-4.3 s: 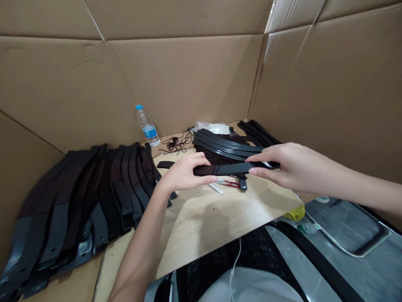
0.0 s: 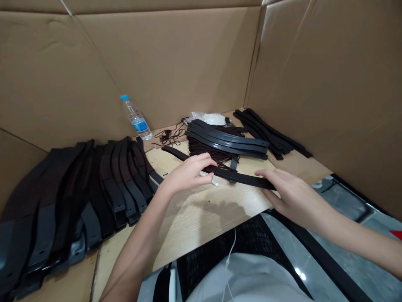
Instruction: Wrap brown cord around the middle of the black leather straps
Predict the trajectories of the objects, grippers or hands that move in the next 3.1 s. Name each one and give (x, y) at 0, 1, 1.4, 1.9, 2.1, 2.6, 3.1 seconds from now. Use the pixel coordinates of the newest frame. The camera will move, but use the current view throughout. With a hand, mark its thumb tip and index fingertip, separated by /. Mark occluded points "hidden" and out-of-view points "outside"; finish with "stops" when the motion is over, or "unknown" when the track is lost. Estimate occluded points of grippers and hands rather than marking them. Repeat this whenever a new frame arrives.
black strap with brown cord wrapping: (212, 170) (212, 176) (211, 178) (215, 180) stops
left hand: (210, 174)/(217, 170) (212, 180)/(210, 179) (212, 182)/(209, 178) (215, 179)/(208, 175) (215, 180)/(209, 176) (212, 181)/(212, 180) (213, 183)/(211, 179)
right hand: (264, 185)/(255, 180) (261, 213)/(251, 206) (255, 211)/(246, 204) (251, 212)/(246, 226) (252, 209)/(247, 227) (254, 209)/(248, 205) (256, 204)/(253, 205)

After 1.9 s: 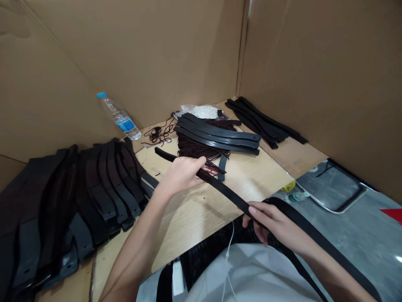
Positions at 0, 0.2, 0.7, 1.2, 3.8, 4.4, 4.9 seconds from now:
black strap with brown cord wrapping: (207, 177) (207, 178) (207, 179) (206, 179) (216, 191) (200, 182) (195, 188)
left hand: (207, 175)/(200, 173) (208, 177)/(202, 173) (205, 178)/(205, 177) (206, 180)/(204, 176) (223, 201)/(218, 196) (218, 188)/(207, 188) (216, 196)/(213, 181)
right hand: (245, 208)/(242, 221) (246, 204)/(243, 222) (248, 204)/(243, 199) (251, 198)/(248, 199) unknown

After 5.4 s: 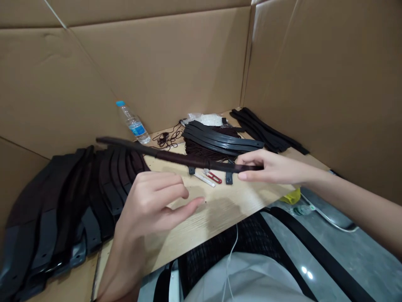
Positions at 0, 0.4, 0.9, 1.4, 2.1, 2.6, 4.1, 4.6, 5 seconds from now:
black strap with brown cord wrapping: (179, 159) (182, 139) (177, 162) (166, 160) (170, 165) (168, 156) (157, 145) (159, 131) (149, 129)
left hand: (200, 196)/(185, 205) (207, 159)/(207, 152) (200, 157)/(201, 162) (203, 180)/(203, 154) (198, 170)/(197, 167) (197, 164)/(196, 162) (145, 139)/(143, 140) (143, 132)/(143, 131) (125, 138)/(135, 137)
right hand: (235, 177)/(244, 179) (233, 155)/(242, 176) (233, 176)/(245, 196) (226, 172)/(240, 197) (222, 181)/(238, 198) (224, 172)/(234, 188) (236, 161)/(229, 149) (218, 110)/(211, 113) (210, 103)/(201, 103)

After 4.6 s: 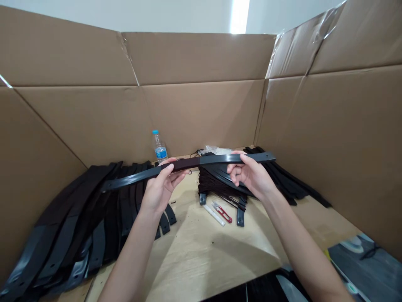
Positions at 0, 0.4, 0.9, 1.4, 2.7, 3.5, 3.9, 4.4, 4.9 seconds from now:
black strap with brown cord wrapping: (187, 164) (180, 160) (178, 161) (186, 163) (182, 162) (185, 173) (187, 173) (180, 174) (199, 174)
left hand: (174, 162)/(174, 160) (157, 163)/(167, 165) (157, 162)/(163, 160) (166, 157)/(171, 159) (165, 166)/(164, 159) (174, 174)/(171, 162) (167, 165)/(170, 166) (136, 157)/(158, 176) (156, 150)/(176, 171)
right hand: (238, 155)/(231, 155) (233, 149)/(224, 146) (237, 142)/(224, 149) (228, 150)/(227, 143) (222, 154)/(227, 143) (225, 154)/(227, 153) (226, 153)/(229, 146) (238, 158)/(237, 159) (222, 174)/(232, 187)

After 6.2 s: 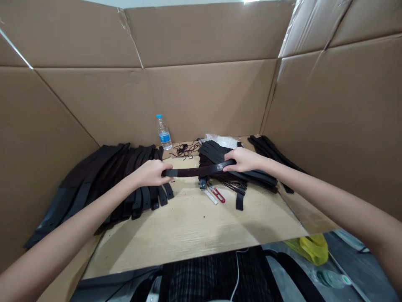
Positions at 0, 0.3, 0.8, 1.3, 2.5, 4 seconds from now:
black strap with brown cord wrapping: (193, 172) (197, 171) (196, 181) (196, 171) (195, 183) (192, 177)
left hand: (171, 178)/(168, 178) (181, 185)/(175, 187) (181, 194)/(178, 192) (177, 171)/(168, 175) (175, 184)/(173, 182) (175, 183)/(176, 177)
right hand: (224, 169)/(230, 168) (229, 164)/(228, 163) (226, 167)/(227, 169) (230, 174)/(233, 175) (227, 185)/(227, 182) (226, 183)/(228, 177)

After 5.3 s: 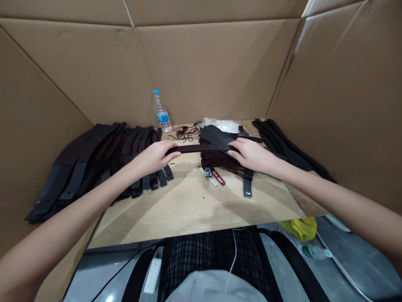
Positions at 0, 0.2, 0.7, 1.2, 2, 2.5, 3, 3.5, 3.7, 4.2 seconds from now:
black strap with brown cord wrapping: (193, 148) (192, 156) (192, 157) (188, 158) (190, 165) (201, 165) (200, 171) (200, 174) (199, 174) (198, 177)
left hand: (181, 153)/(179, 151) (179, 158)/(174, 156) (172, 157)/(173, 156) (167, 158)/(166, 156) (177, 173)/(174, 171) (210, 168)/(213, 162) (210, 173)/(216, 167) (212, 177)/(218, 170) (211, 177)/(220, 171) (209, 181)/(215, 175)
right hand: (228, 152)/(228, 149) (229, 157)/(230, 154) (228, 158)/(224, 157) (222, 160)/(220, 158) (221, 166)/(219, 162) (222, 167)/(219, 163) (213, 166)/(201, 163) (212, 161)/(202, 161) (212, 159)/(201, 161) (213, 157)/(202, 160)

